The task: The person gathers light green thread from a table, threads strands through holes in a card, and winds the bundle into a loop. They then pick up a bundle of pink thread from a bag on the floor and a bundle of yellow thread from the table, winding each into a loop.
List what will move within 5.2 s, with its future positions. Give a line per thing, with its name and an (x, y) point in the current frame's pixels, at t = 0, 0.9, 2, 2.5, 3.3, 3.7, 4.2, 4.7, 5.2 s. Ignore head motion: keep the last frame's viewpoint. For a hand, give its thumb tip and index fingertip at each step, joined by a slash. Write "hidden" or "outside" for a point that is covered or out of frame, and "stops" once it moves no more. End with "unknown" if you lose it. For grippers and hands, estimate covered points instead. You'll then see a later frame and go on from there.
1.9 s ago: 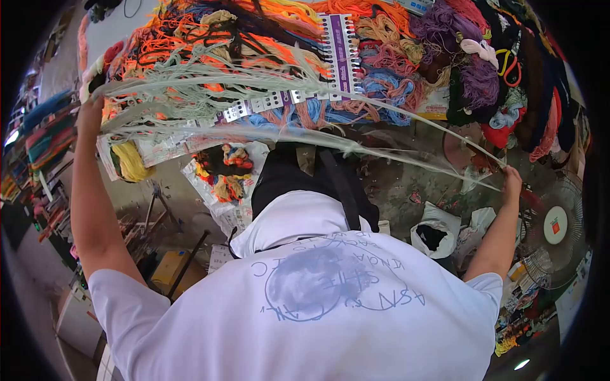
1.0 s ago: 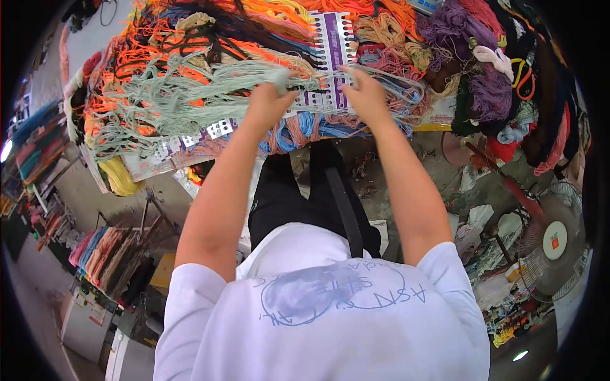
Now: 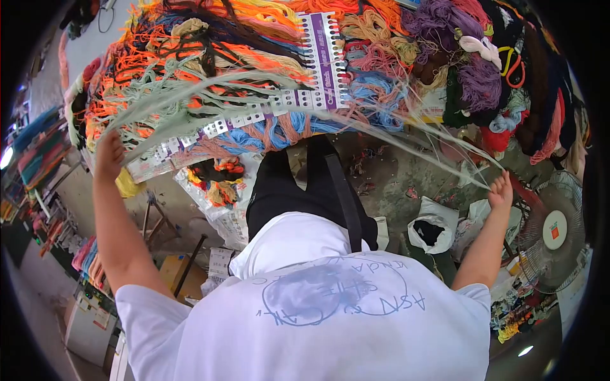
light green thread bundle: (152, 107) (156, 96) (231, 78) (185, 98) (249, 92) (248, 91) (252, 89) (237, 87) (258, 83)
light green thread strands: (457, 152) (424, 91) (354, 75) (438, 133) (372, 105) (366, 106) (348, 97) (277, 90) (307, 93)
left hand: (116, 129)/(114, 136) (188, 86)/(192, 78) (281, 75)/(277, 69) (172, 116)/(172, 116) (305, 95)/(295, 95) (299, 98)/(298, 95) (304, 93)/(302, 94) (230, 83)/(238, 81) (304, 96)/(301, 93)
right hand: (507, 170)/(502, 169) (449, 94)/(440, 90) (305, 77)/(310, 73) (468, 155)/(466, 154) (328, 87)/(327, 90) (312, 92)/(312, 92) (309, 97)/(311, 96) (319, 101)/(319, 92) (312, 98)/(315, 90)

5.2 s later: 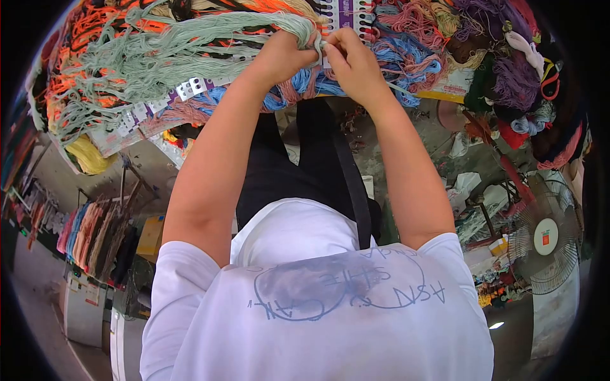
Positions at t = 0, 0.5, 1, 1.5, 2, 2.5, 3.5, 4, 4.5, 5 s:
light green thread bundle: (253, 29) (123, 62) (84, 300) outside hidden hidden hidden hidden hidden hidden
light green thread strands: (320, 46) (266, 40) hidden hidden hidden hidden hidden hidden hidden hidden
left hand: (316, 50)/(312, 45) (80, 73)/(77, 72) (44, 324)/(70, 280) unknown
right hand: (327, 54)/(332, 43) (335, 45)/(335, 38) (152, 320)/(100, 257) outside/(149, 378) outside outside outside outside outside outside

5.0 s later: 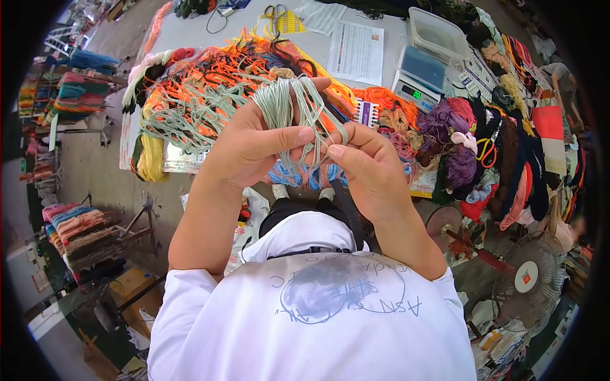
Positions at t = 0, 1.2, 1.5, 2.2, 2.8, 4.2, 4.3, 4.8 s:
light green thread bundle: (284, 103) (202, 104) (278, 112) (310, 139) (307, 134) (261, 97) (257, 91) (76, 168)
light green thread strands: (335, 124) (451, 243) (436, 208) (387, 166) (383, 165) (322, 134) (322, 134) hidden
left hand: (312, 132)/(319, 88) (152, 84)/(153, 87) (326, 136)/(326, 135) (352, 157)/(348, 158) (340, 143)/(332, 142) (242, 80)/(241, 77) (239, 83)/(243, 79) (63, 202)/(42, 168)
right hand: (335, 149)/(329, 145) (481, 274)/(479, 271) (417, 176)/(414, 175) (358, 156)/(359, 158) (359, 163)/(362, 152) (357, 158)/(360, 153) (351, 145)/(354, 139) (125, 147)/(127, 143)

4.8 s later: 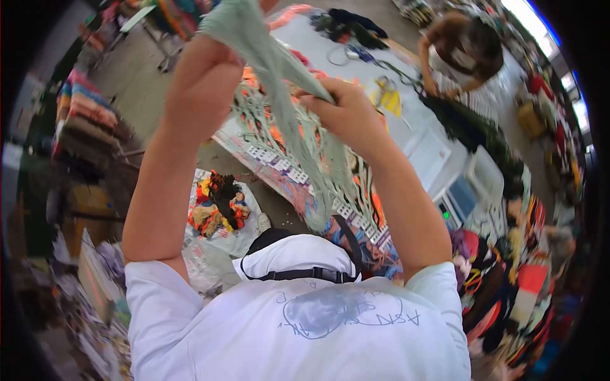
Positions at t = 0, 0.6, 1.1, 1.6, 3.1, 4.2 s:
light green thread bundle: (262, 62) (107, 143) (143, 161) (165, 198) hidden (200, 127)
yellow thread bundle: (210, 116) (210, 116) (210, 116) (210, 116) (210, 116) (215, 99)
left hand: (239, 68)/(263, 17) (135, 152)/(153, 137) (127, 162)/(130, 160) (174, 201)/(172, 201) (263, 148)/(274, 147) (211, 85)/(211, 82)
right hand: (304, 100)/(302, 98) (157, 110)/(157, 111) (186, 159)/(184, 148) (265, 162)/(267, 157) (290, 176)/(289, 166) (258, 128)/(260, 126)

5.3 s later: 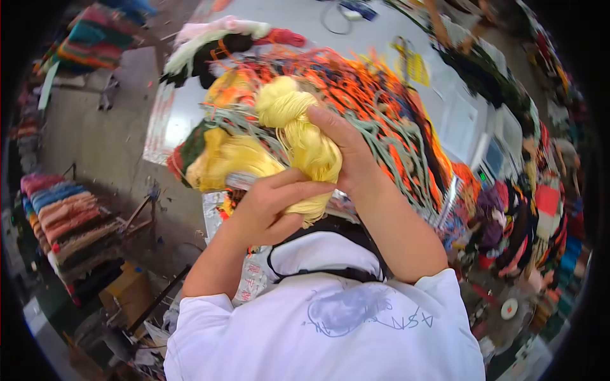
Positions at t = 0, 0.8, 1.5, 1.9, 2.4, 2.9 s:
yellow thread bundle: (303, 143) (499, 236) (448, 244) (445, 250) (442, 271) (455, 285)
left hand: (292, 213)/(327, 186) (499, 271)/(503, 244) (451, 275)/(466, 244) (450, 274)/(466, 270) (452, 291)/(465, 287) (466, 307)/(471, 305)
right hand: (317, 108)/(290, 109) (491, 277)/(516, 267) (463, 272)/(472, 261) (458, 270)/(463, 261) (458, 291)/(462, 282) (473, 301)/(478, 294)

